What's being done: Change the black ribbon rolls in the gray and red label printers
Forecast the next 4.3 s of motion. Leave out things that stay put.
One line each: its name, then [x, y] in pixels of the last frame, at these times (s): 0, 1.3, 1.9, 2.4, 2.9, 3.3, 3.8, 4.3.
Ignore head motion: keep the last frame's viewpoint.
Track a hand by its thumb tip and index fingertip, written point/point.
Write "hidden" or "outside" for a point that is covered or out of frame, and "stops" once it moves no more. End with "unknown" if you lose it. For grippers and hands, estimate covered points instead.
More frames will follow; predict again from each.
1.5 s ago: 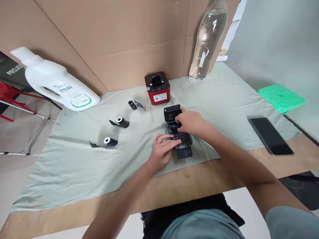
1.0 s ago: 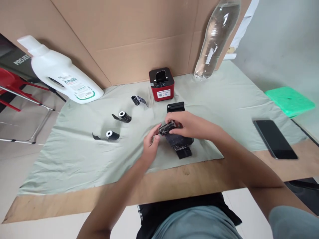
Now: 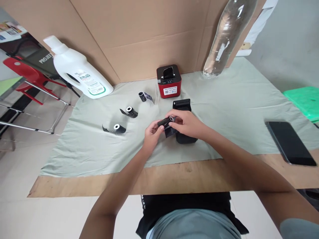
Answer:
black ribbon roll: [166, 123] [125, 123] stops
black ribbon roll: [131, 112] hidden [133, 111] [142, 92] [181, 117] [184, 119] stops
right hand: [170, 124]/[166, 120] [120, 109]/[121, 109] [131, 112]/[129, 107] [145, 95]/[146, 89] [186, 117]/[188, 110] [188, 120]/[190, 113] [189, 120]/[184, 118] [184, 108]/[179, 104]

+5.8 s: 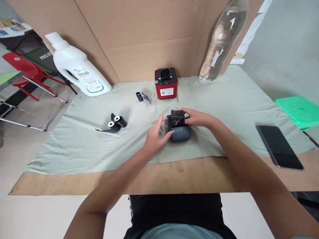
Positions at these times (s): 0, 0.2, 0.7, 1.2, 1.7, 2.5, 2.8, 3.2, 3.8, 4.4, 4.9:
gray label printer: [179, 128] [178, 128] [175, 126] [177, 125] [194, 89] stops
red label printer: [166, 84] [166, 84] [166, 84] [166, 84] [166, 84] [166, 83] [169, 94] [174, 115] [174, 116] [173, 114] [174, 112]
left hand: [171, 131]/[163, 112] [168, 128]/[162, 112] [163, 129]/[164, 118] [169, 136]/[168, 123] [173, 140]/[172, 127] [159, 80]/[158, 75] [160, 97]/[159, 87] [164, 130]/[158, 114] [161, 127]/[162, 121] [158, 123]/[162, 122] [167, 114]/[171, 111]
right hand: [182, 124]/[177, 118] [181, 123]/[177, 118] [172, 134]/[183, 119] [172, 135]/[187, 114] [187, 98]/[203, 83] [165, 92]/[171, 78] [171, 106]/[177, 88] [175, 132]/[184, 112] [177, 132]/[186, 111] [177, 131]/[185, 112] [190, 107]/[186, 105]

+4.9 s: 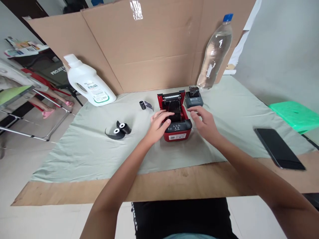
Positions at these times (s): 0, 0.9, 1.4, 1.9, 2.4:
black ribbon roll with white patch: [173, 108] [174, 117] [154, 117] [151, 115] [147, 114]
left hand: [169, 120]/[173, 117] [162, 133]/[163, 133] [156, 122]/[151, 116] [152, 120]/[149, 114] [148, 120]/[145, 115]
right hand: [190, 114]/[186, 112] [177, 117]/[177, 120] [160, 119]/[159, 119] [155, 117]/[153, 114] [148, 113]/[147, 110]

